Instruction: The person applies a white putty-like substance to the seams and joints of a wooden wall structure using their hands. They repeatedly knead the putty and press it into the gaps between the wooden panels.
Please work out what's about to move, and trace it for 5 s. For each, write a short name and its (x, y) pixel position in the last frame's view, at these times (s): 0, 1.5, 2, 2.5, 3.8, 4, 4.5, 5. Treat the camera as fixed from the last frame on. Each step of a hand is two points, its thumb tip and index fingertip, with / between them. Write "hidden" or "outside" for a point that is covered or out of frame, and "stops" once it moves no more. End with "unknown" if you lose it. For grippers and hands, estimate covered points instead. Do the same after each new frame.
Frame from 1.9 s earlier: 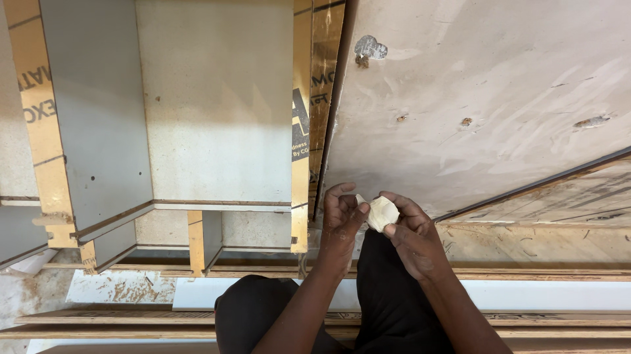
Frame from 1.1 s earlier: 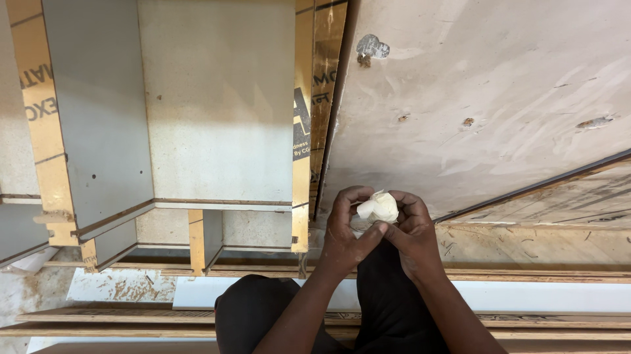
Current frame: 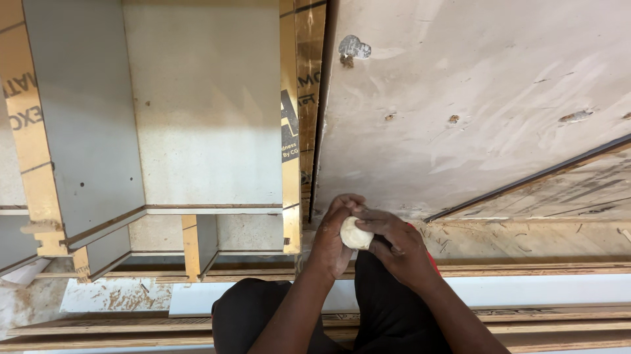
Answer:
crumpled white tape ball: (356, 233) hidden hidden (475, 211) (550, 180) (557, 177) (561, 178) (570, 184)
left hand: (351, 202)/(359, 198) (414, 234)/(403, 203) (417, 225)/(406, 202) (482, 225)/(484, 195) (560, 198)/(558, 165) (566, 195)/(564, 161) (567, 197)/(568, 161) (576, 204)/(577, 168)
right hand: (361, 245)/(357, 224) (378, 237)/(372, 228) (426, 233)/(409, 224) (520, 219)/(513, 215) (437, 208)/(433, 214) (436, 214)/(432, 221) (430, 214)/(430, 218) (430, 208)/(430, 212)

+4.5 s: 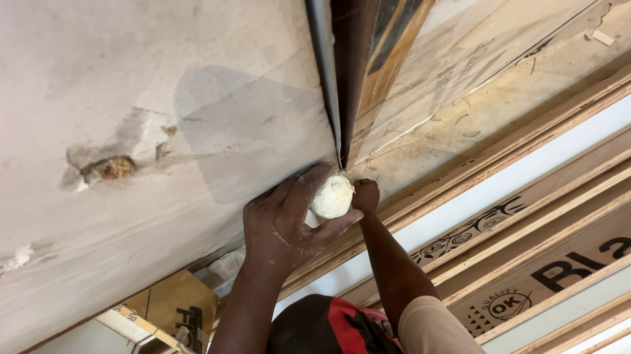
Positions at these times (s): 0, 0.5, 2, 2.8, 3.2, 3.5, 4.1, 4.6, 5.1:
crumpled white tape ball: (332, 197) (350, 198) (347, 202) (371, 205) (355, 253) (346, 276) (335, 282) (327, 293) (340, 284)
strip of masking tape: hidden hidden hidden (389, 192) (409, 212) (371, 233) (349, 266) (348, 255) (376, 236)
left hand: (360, 215)/(327, 165) (378, 218)/(346, 166) (375, 218)/(342, 170) (386, 229)/(375, 177) (376, 280)/(348, 210) (373, 303)/(338, 226) (365, 308)/(333, 252) (358, 318)/(327, 252) (366, 313)/(329, 267)
right hand: (352, 184)/(357, 186) (344, 182)/(350, 182) (345, 185)/(347, 185) (396, 204)/(399, 197) (409, 241)/(411, 230) (381, 273)/(372, 258) (366, 298)/(357, 279) (363, 297)/(357, 286) (386, 273)/(381, 258)

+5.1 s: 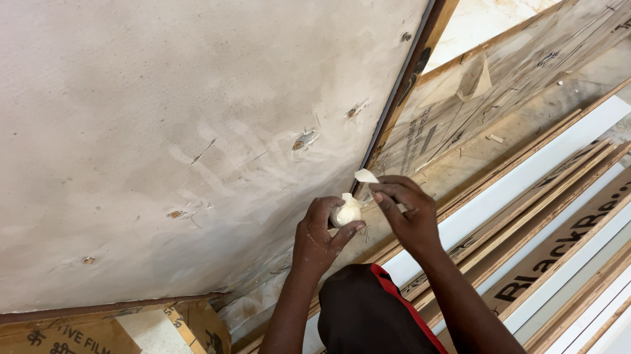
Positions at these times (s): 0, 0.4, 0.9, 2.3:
strip of masking tape: (366, 176) (355, 184) (354, 194) hidden
left hand: (364, 225)/(339, 203) (365, 225)/(353, 189) (365, 222)/(343, 201) (382, 232)/(356, 199)
right hand: (373, 198)/(370, 190) (370, 208)/(367, 195) (364, 213)/(363, 204) (390, 234)/(380, 222)

